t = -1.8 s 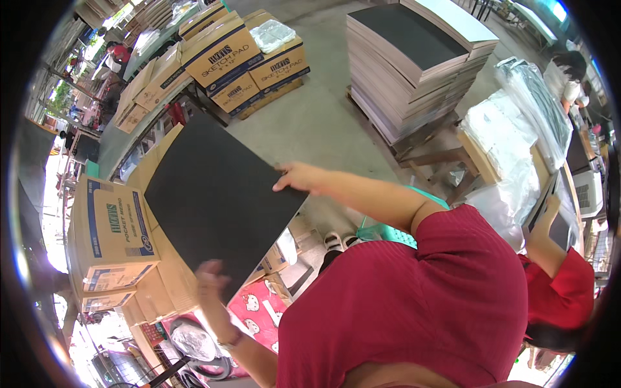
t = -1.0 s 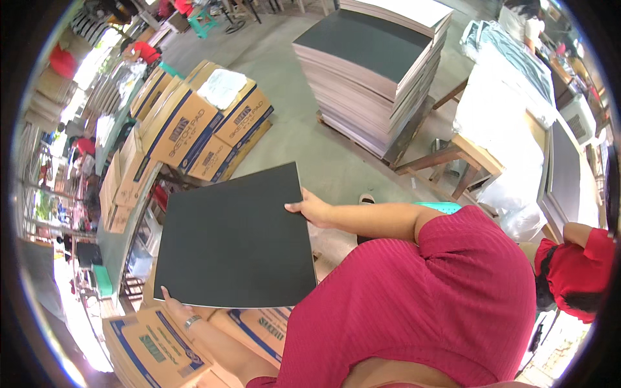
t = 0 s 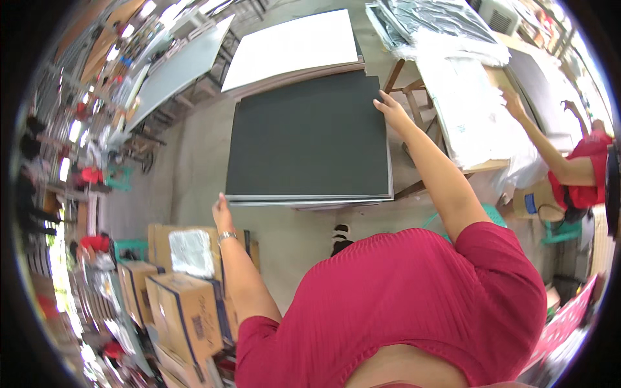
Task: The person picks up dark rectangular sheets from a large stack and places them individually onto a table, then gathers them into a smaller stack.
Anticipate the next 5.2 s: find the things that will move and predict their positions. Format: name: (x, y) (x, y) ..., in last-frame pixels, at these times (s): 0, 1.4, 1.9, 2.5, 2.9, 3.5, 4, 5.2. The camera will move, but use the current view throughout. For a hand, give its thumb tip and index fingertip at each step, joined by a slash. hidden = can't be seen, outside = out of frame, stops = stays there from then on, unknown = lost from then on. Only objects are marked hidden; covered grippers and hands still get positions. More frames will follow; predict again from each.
thick stack of black boards: (309, 141) (312, 198) (318, 194) (358, 217) (481, 279) (524, 343) (521, 344) (509, 351)
thick stack of black boards: hidden (311, 205) (319, 197) (360, 223) (481, 286) (527, 348) stops
left hand: (221, 194)/(220, 199) (228, 221)/(243, 220) (228, 191)/(243, 192) (276, 185)/(290, 187) (425, 198)/(430, 203) (567, 274)/(559, 280) (559, 316)/(548, 318) (525, 355)/(526, 351)
right hand: (374, 102)/(380, 94) (388, 220)/(387, 215) (391, 180)/(378, 188) (435, 226)/(417, 220) (500, 327)/(494, 310) (483, 382)/(490, 375) (477, 376)/(481, 368) (473, 376)/(471, 365)

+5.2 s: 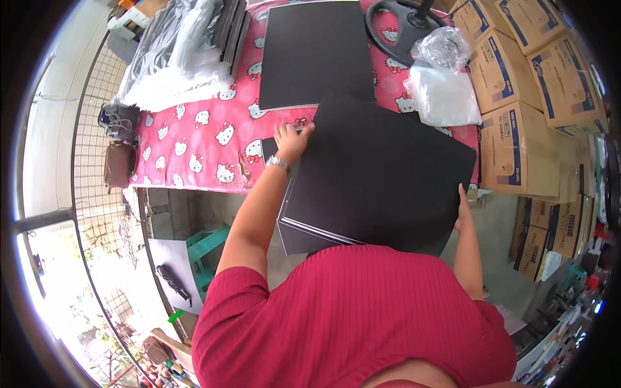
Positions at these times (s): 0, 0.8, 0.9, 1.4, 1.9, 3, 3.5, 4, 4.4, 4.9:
thick stack of black boards: (378, 177) (343, 129) (333, 144) (352, 157) (408, 152) (409, 138) (415, 139) (418, 142) stops
left hand: (318, 134)/(301, 127) (189, 166)/(177, 149) (192, 192)/(176, 173) (154, 203)/(137, 166) (337, 203)/(363, 113) (330, 174)/(375, 139) (332, 202)/(380, 146) (338, 201)/(380, 148) unknown
right hand: (460, 187)/(446, 190) (453, 150)/(455, 127) (439, 159)/(444, 130) (432, 181)/(447, 125) (453, 175)/(474, 130) (476, 170)/(481, 159) (476, 163)/(484, 149) (478, 167)/(487, 156) (483, 178)/(489, 161) (477, 160)/(489, 146)

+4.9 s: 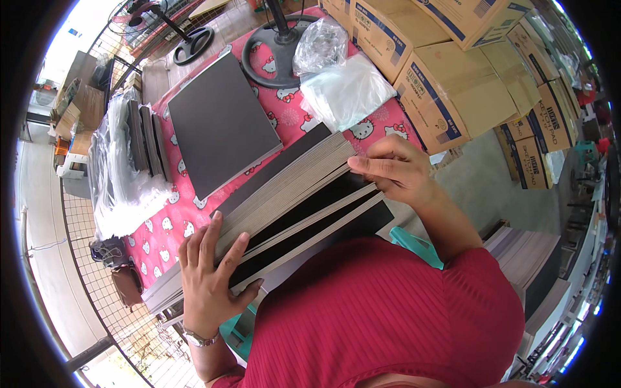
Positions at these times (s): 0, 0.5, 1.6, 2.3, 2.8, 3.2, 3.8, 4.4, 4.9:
thick stack of black boards: (277, 209) (280, 211) (285, 222) (282, 229) (283, 242) stops
right hand: (360, 171)/(350, 161) (359, 178)/(374, 153) (364, 182)/(371, 160) (368, 179)/(367, 179) (354, 163)/(346, 147) (358, 164)/(350, 155) (354, 160)/(343, 150) (359, 163)/(346, 157) (368, 169)/(354, 161)

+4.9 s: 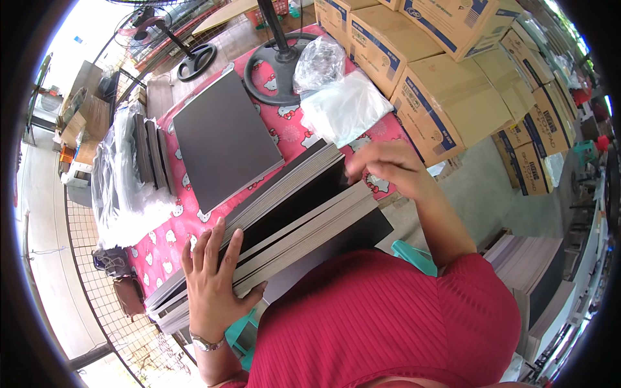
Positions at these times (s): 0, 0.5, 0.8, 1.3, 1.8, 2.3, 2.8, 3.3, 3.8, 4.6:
thick stack of black boards: (281, 249) (286, 262) (288, 269) (299, 268) (286, 266) (270, 267) (251, 215) (210, 208) (259, 192) (216, 126)
thin stack of black boards: (267, 201) (224, 255) (246, 222) (362, 134) (420, 119) (428, 126) stops
left hand: (258, 287)/(241, 235) (262, 294)/(251, 260) (287, 289)/(258, 262) (291, 289)/(264, 279) (284, 291)/(262, 279) (286, 281)/(259, 273) (232, 282)/(196, 268) (200, 319)/(185, 303) (257, 263)/(244, 257) (193, 156)/(190, 167)
right hand: (363, 179)/(350, 172) (264, 217)/(245, 209) (258, 223)/(251, 198) (435, 148)/(458, 120) (462, 145)/(485, 138) (381, 209)/(375, 163) (309, 177)/(310, 147) (288, 194)/(279, 139) (305, 177)/(309, 154) (239, 101)/(264, 106)

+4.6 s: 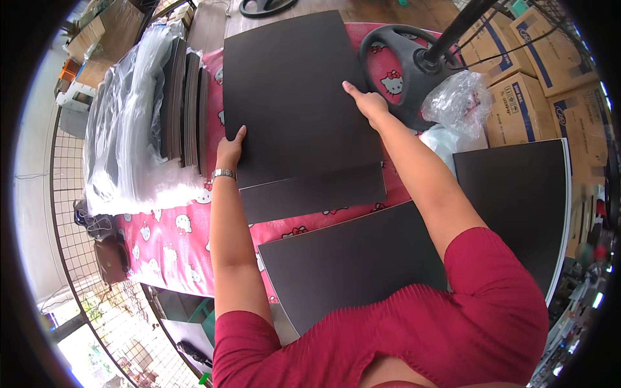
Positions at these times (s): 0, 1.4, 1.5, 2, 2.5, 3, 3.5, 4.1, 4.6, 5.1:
thick stack of black boards: (349, 267) (350, 261) (347, 260) (343, 258) (351, 271) (404, 282) (394, 290) (392, 293) (394, 289) (399, 292)
left hand: (243, 128)/(231, 137) (280, 305)/(275, 301) (274, 309)/(266, 304) (239, 308)/(230, 295) (207, 344)/(184, 325) (404, 317)/(440, 289) (420, 327)/(455, 306) (406, 327)/(449, 311) (404, 325)/(446, 307) unknown
right hand: (343, 84)/(363, 101) (419, 230)/(425, 223) (427, 232)/(431, 221) (452, 281)/(468, 240) (441, 286)/(452, 248) (476, 310)/(522, 280) (561, 276)/(554, 220) (487, 301)/(496, 303) (492, 295)/(496, 301) (497, 286)/(506, 289)

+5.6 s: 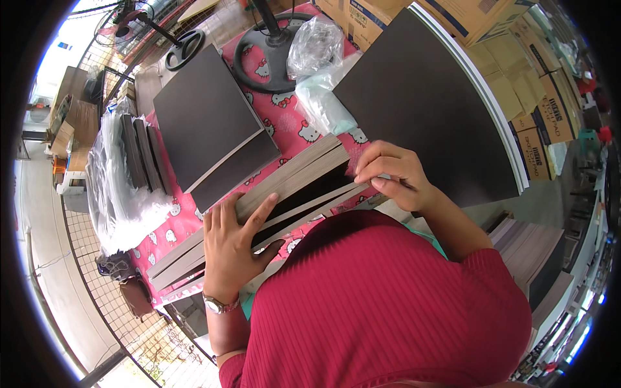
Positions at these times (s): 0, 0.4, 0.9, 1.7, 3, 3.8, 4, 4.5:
thick stack of black boards: (262, 209) (263, 205) (263, 207) (266, 215) (269, 224) (273, 236) (268, 265) (244, 325)
thin stack of black boards: hidden hidden hidden hidden (252, 199) (247, 196) (248, 192) (331, 192)
left hand: (274, 242)/(273, 194) (274, 240)/(269, 193) (274, 238)/(266, 189) (275, 240)/(266, 191) (275, 242)/(264, 191) (298, 244)/(275, 230) (298, 272)/(274, 259) (216, 348)/(198, 341)
right hand: (368, 178)/(358, 174) (352, 164)/(343, 155) (360, 169)/(350, 165) (354, 165)/(349, 161) (351, 164)/(346, 155) (316, 174)/(311, 162) (314, 173)/(309, 157) (398, 201)/(402, 195)

